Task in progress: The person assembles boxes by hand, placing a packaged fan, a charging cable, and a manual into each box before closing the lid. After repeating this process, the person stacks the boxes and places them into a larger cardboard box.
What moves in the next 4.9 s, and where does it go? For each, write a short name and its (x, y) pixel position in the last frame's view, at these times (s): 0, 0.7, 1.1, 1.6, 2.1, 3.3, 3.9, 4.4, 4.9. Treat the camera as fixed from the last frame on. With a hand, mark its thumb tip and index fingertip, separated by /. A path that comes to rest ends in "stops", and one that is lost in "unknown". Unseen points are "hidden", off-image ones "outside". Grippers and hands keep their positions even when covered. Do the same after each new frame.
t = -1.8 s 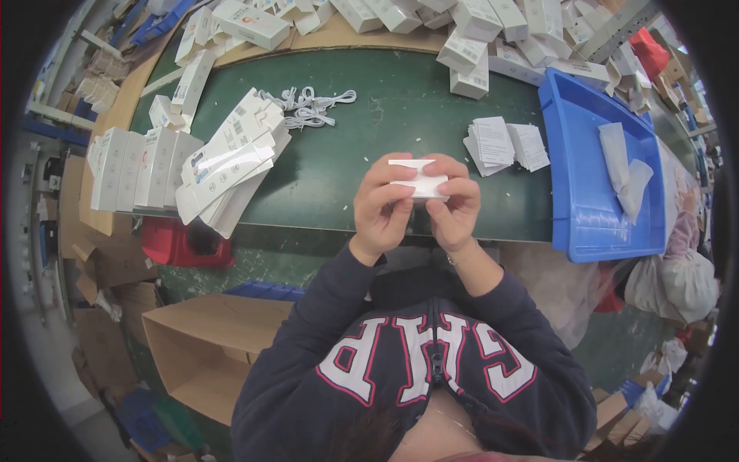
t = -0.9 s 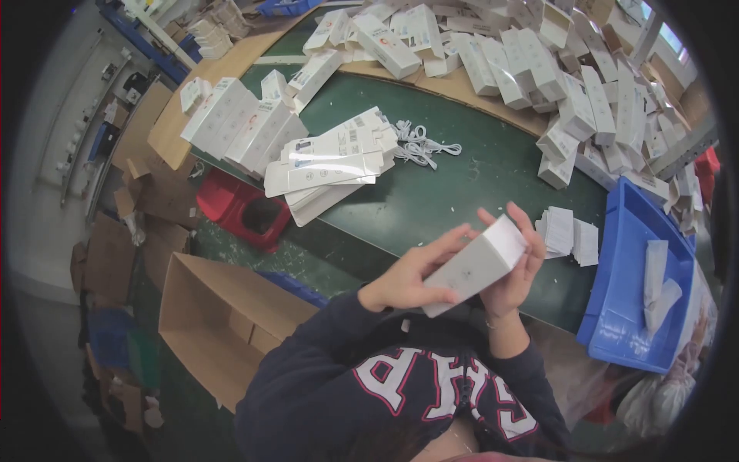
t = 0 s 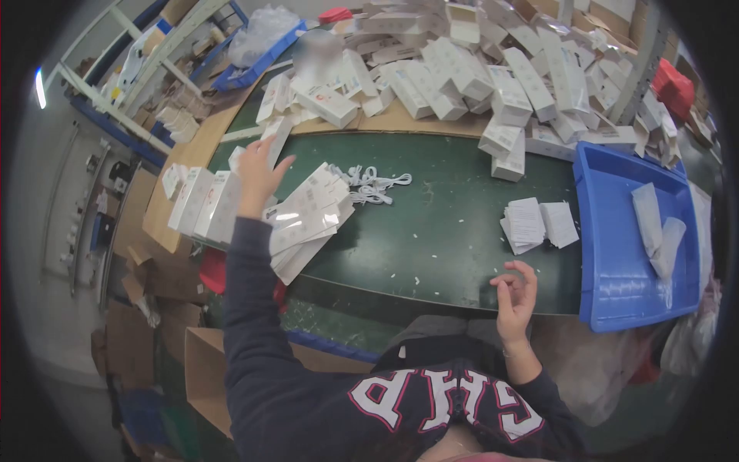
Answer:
white product box: (326, 103) (305, 65) (429, 180) (438, 247) (448, 241) (468, 251) (473, 258) (452, 246) (450, 245)
fan in white bag: (647, 219) (647, 219) (647, 219) (644, 210) (653, 185) (498, 236) (474, 265) (456, 257) (455, 254)
left hand: (286, 156)/(271, 137) (335, 85)/(296, 82) (446, 188)/(385, 150) (450, 254)/(418, 226) (462, 273)/(448, 246) (488, 271)/(448, 250) (464, 270)/(472, 242) (443, 260)/(461, 236) (447, 269)/(457, 241)
right hand: (503, 282)/(512, 264) (542, 306)/(551, 292) (605, 282)/(606, 275) (638, 213)/(652, 185) (669, 173)/(676, 165) (496, 233)/(535, 249) (488, 268)/(494, 287) (521, 249)/(517, 223) (545, 259)/(521, 240)

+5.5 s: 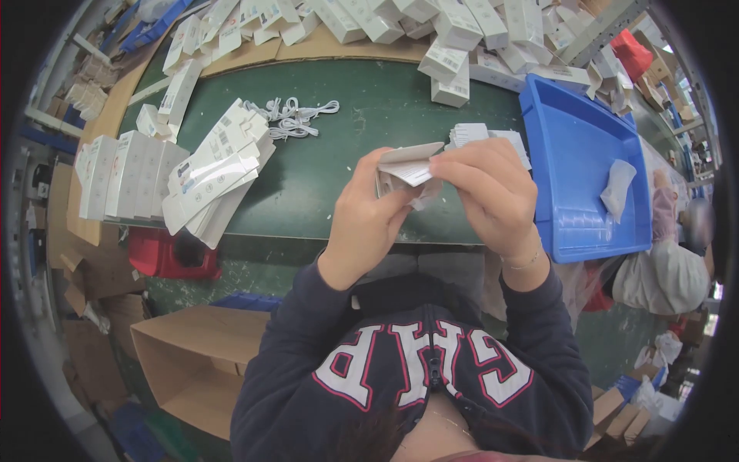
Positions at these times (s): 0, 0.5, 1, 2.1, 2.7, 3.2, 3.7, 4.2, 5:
white product box: (406, 179) (283, 190) (269, 177) (355, 171) (337, 171) (377, 171) (386, 170) (379, 162) (266, 212)
fan in white bag: (423, 196) (335, 198) (333, 190) hidden (386, 183) hidden hidden hidden hidden
folded paper manual: (409, 172) (322, 183) hidden hidden hidden hidden hidden hidden hidden
coiled white charging cable: hidden (274, 119) (335, 89) (373, 171) (382, 169) hidden hidden hidden hidden
left hand: (407, 195)/(415, 190) (325, 209)/(340, 204) (325, 203)/(340, 191) (388, 194)/(398, 188) (384, 180)/(358, 156) (382, 180)/(391, 135) (382, 204)/(390, 186) (381, 197)/(393, 194) (323, 246)/(278, 163)
right hand: (461, 163)/(441, 169) (365, 92)/(341, 101) (369, 99)/(365, 97) (414, 158)/(413, 180) (426, 159)/(421, 120) (393, 181)/(390, 151) (414, 196)/(413, 175) (418, 200)/(406, 198) (434, 189)/(447, 140)

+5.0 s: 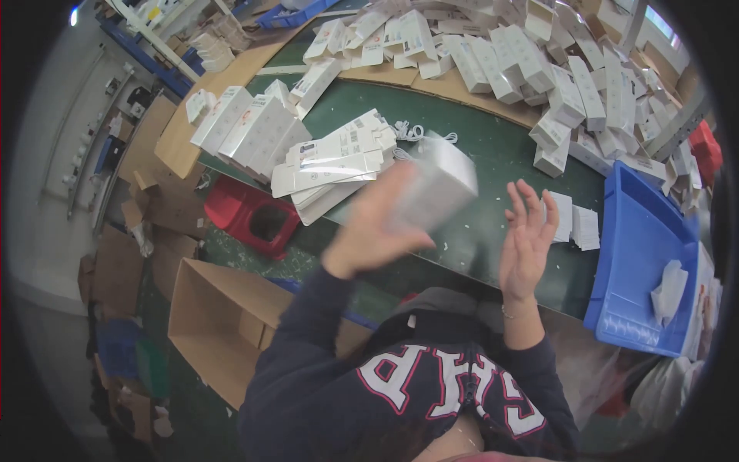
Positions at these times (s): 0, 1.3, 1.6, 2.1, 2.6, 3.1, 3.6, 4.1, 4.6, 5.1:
white product box: (425, 191) hidden hidden hidden hidden hidden (270, 134) stops
white product box: hidden (524, 59) (498, 73) (496, 195) (509, 229) (525, 233) (529, 233) (533, 229) (508, 218) (500, 215)
fan in white bag: (667, 293) (667, 293) (668, 290) (649, 287) (649, 278) (672, 234) (567, 239) (539, 251) (502, 242) (493, 228)
left hand: (425, 248)/(412, 171) (506, 78)/(530, 61) (498, 102)/(471, 83) (506, 231)/(473, 160) (502, 260)/(503, 208) (515, 260)/(508, 221) (533, 268)/(518, 220) (519, 249)/(538, 211) (499, 233)/(519, 218) (500, 241)/(501, 204)
right hand: (524, 230)/(543, 195) (622, 321)/(619, 320) (672, 281)/(676, 282) (647, 278)/(668, 268) (665, 252)/(667, 261) (698, 241)/(702, 239) (593, 224)/(599, 238) (536, 229)/(542, 232) (562, 234)/(562, 233) (560, 243)/(553, 236)

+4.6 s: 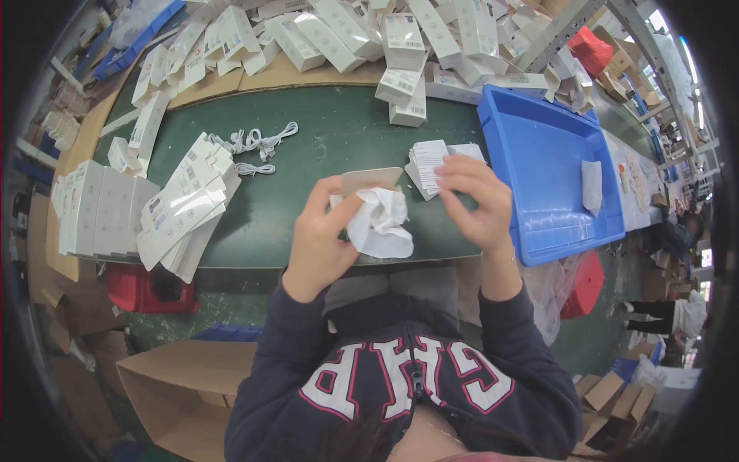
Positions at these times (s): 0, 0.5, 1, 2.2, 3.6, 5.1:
white product box: (369, 202) (357, 204) (358, 210) (332, 218) (372, 215) (300, 145)
fan in white bag: (379, 222) (356, 214) (360, 230) (305, 234) hidden hidden
folded paper manual: (430, 165) (431, 167) (387, 210) hidden hidden hidden
coiled white charging cable: (255, 169) (255, 169) (255, 169) (353, 224) hidden hidden
left hand: (366, 221)/(381, 198) (370, 230)/(353, 194) (358, 222)/(358, 231) (318, 233)/(328, 238) (365, 235)/(372, 228) (308, 213)/(276, 138)
right hand: (441, 195)/(440, 194) (446, 192)/(435, 188) (436, 199)/(429, 195) (421, 211)/(417, 218) (405, 219)/(378, 217) (418, 196)/(435, 163)

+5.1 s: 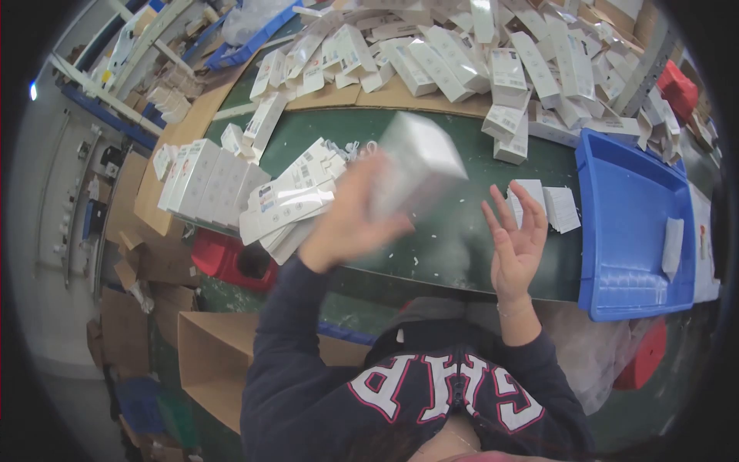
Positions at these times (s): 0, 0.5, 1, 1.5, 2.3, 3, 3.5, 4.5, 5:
white product box: (410, 167) (294, 130) (288, 140) stops
white product box: hidden hidden (512, 74) (468, 132) (454, 224) (484, 237) (474, 243) (463, 235) (464, 234)
fan in white bag: (672, 247) (672, 247) (672, 247) (674, 247) (663, 234) (528, 212) (474, 219) (465, 251) (464, 252)
left hand: (408, 228)/(389, 158) (304, 140)/(286, 122) (543, 76)/(503, 67) (480, 181)/(443, 128) (486, 251)/(454, 200) (492, 248)/(478, 227) (494, 266)/(455, 207) (463, 244)/(477, 245) (472, 251)/(475, 251)
right hand: (504, 230)/(523, 202) (560, 282)/(571, 267) (607, 269)/(610, 260) (670, 243)/(683, 249) (675, 223)/(674, 214) (570, 220)/(578, 194) (485, 237)/(482, 200) (518, 236)/(518, 217) (548, 221)/(533, 212)

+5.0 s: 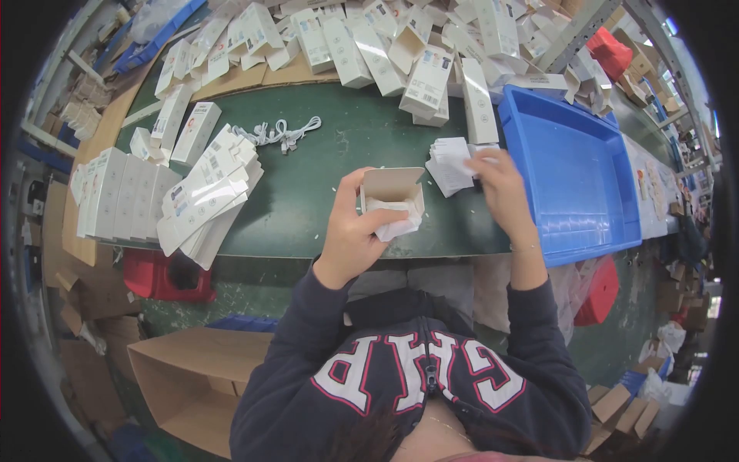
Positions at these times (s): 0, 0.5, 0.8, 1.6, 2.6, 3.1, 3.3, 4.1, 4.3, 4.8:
white product box: (391, 201) (351, 206) (282, 218) (334, 200) (350, 200) (355, 199) (351, 193) (379, 209) (389, 210) (200, 95)
fan in white bag: (395, 219) (340, 235) (259, 242) (307, 224) hidden hidden hidden hidden hidden hidden
folded paper manual: (455, 161) (347, 204) hidden hidden hidden hidden hidden hidden hidden hidden
coiled white charging cable: (303, 129) (303, 129) (303, 129) (332, 203) hidden hidden hidden hidden hidden hidden
left hand: (404, 217)/(407, 216) (372, 218)/(380, 213) (302, 223)/(314, 223) (360, 208)/(364, 208) (350, 207)/(361, 173) (362, 214)/(350, 195) (359, 211)/(355, 204) (387, 247)/(360, 205) (382, 240)/(369, 204) (210, 121)/(195, 89)
right hand: (479, 176)/(463, 169) (369, 202)/(367, 196) (319, 131)/(309, 117) (365, 185)/(359, 199) (359, 199)/(362, 183) (369, 211)/(369, 199) (375, 208)/(373, 202) (402, 203)/(407, 172) (410, 211)/(395, 203) (401, 220)/(394, 197)

